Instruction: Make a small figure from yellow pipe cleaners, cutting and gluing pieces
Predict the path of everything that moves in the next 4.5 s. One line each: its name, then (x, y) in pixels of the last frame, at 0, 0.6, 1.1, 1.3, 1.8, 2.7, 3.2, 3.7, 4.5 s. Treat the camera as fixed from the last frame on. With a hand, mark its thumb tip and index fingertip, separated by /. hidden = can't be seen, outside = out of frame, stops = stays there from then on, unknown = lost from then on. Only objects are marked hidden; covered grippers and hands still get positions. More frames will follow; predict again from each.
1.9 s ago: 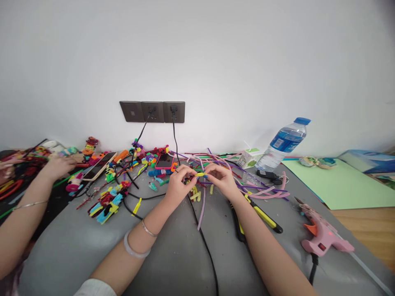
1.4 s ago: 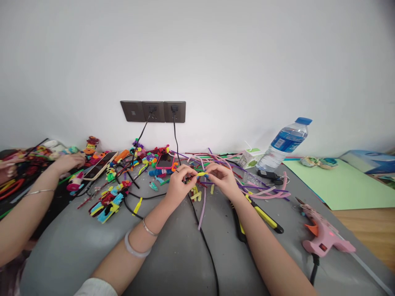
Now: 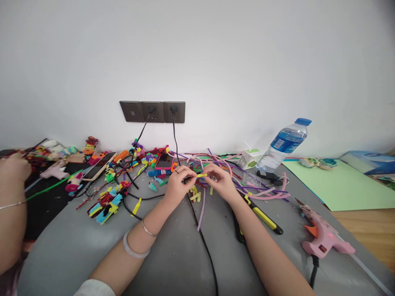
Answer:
left hand: (194, 177)/(197, 178) (195, 177)/(197, 178) (195, 177)/(197, 178) (193, 176)/(196, 177) (193, 176)/(194, 169) (193, 176)/(196, 176) stops

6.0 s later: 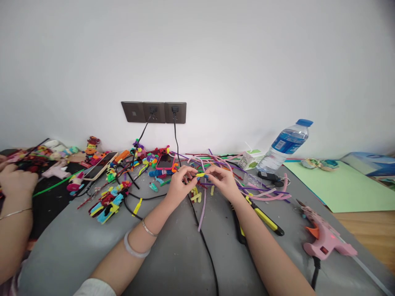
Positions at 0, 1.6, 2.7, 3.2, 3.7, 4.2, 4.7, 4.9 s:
pink hot glue gun: (325, 236) (325, 236) (322, 233) (326, 227) (337, 231) (236, 207) stops
yellow pipe cleaner figure: (200, 175) (200, 174) (202, 176) (203, 177) (205, 179) stops
left hand: (195, 179)/(197, 174) (195, 176)/(197, 176) (195, 176)/(198, 177) (196, 178)/(198, 179) (198, 179)/(200, 180) stops
right hand: (205, 175)/(205, 175) (206, 174)/(206, 175) (302, 237)/(325, 255) (310, 233)/(320, 245) (302, 227)/(312, 238) (227, 216)/(220, 213) (226, 214)/(221, 221) (225, 214)/(221, 223)

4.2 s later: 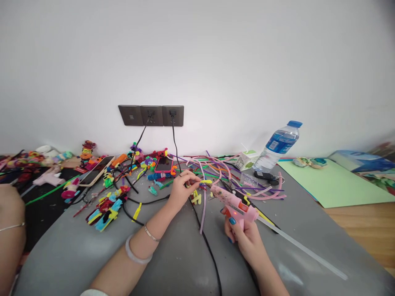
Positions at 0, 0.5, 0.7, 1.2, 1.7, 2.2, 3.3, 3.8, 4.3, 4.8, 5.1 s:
pink hot glue gun: (236, 208) (235, 207) (234, 207) (235, 206) (237, 205) (238, 204) hidden (322, 234) stops
yellow pipe cleaner figure: (206, 182) (207, 183) (207, 183) (207, 182) (206, 180) (205, 179) (202, 176) (201, 176) (199, 174) stops
left hand: (200, 182)/(201, 183) (201, 182)/(202, 183) (201, 183)/(202, 184) (201, 182)/(202, 183) (199, 181)/(200, 182) (198, 180)/(200, 181) (195, 178)/(197, 179) (195, 177)/(196, 178) (192, 176)/(193, 176) stops
right hand: (228, 217)/(220, 215) (227, 215)/(222, 222) (226, 215)/(222, 225) (227, 214)/(230, 235) (228, 213)/(232, 235) (228, 212)/(234, 237) unknown

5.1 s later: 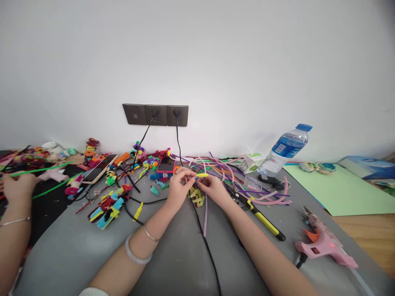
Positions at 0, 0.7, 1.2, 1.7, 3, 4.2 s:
short yellow pipe cleaner piece: hidden (202, 173) (208, 167) (210, 167) (212, 166) (219, 166)
right hand: (197, 184)/(196, 185) (203, 174)/(201, 171) (212, 168)/(212, 170) (214, 168)/(215, 169) (213, 171)/(212, 164) (219, 166)/(219, 165)

